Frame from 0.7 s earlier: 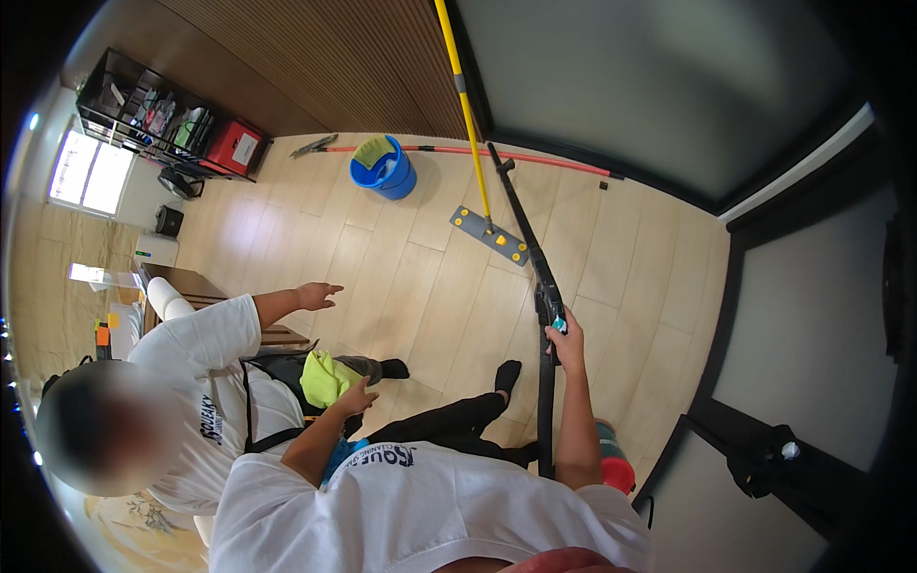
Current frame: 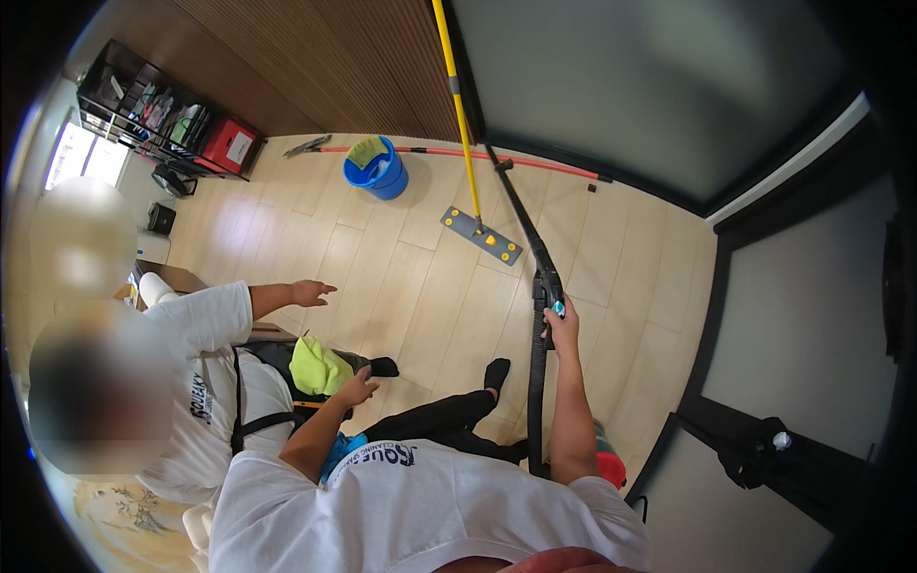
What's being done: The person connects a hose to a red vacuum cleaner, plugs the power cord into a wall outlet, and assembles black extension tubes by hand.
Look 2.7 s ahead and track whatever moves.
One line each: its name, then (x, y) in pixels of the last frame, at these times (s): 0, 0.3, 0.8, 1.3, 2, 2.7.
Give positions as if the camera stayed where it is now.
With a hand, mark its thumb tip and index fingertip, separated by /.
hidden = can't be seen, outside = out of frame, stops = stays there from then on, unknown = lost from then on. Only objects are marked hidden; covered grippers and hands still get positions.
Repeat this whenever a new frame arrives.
black vacuum wand with hose: (547, 284) (591, 308) (644, 413) (541, 485) (414, 474) (365, 481)
left hand: (377, 388)/(367, 369) (381, 402)/(370, 382) (404, 421)/(392, 398) (458, 428)/(441, 408) (410, 448)/(425, 454) (375, 505)/(373, 498)
right hand: (548, 310)/(556, 292) (590, 338)/(595, 325) (634, 450)/(648, 425) (549, 515)/(562, 486) (428, 520)/(427, 488) (396, 508)/(384, 488)

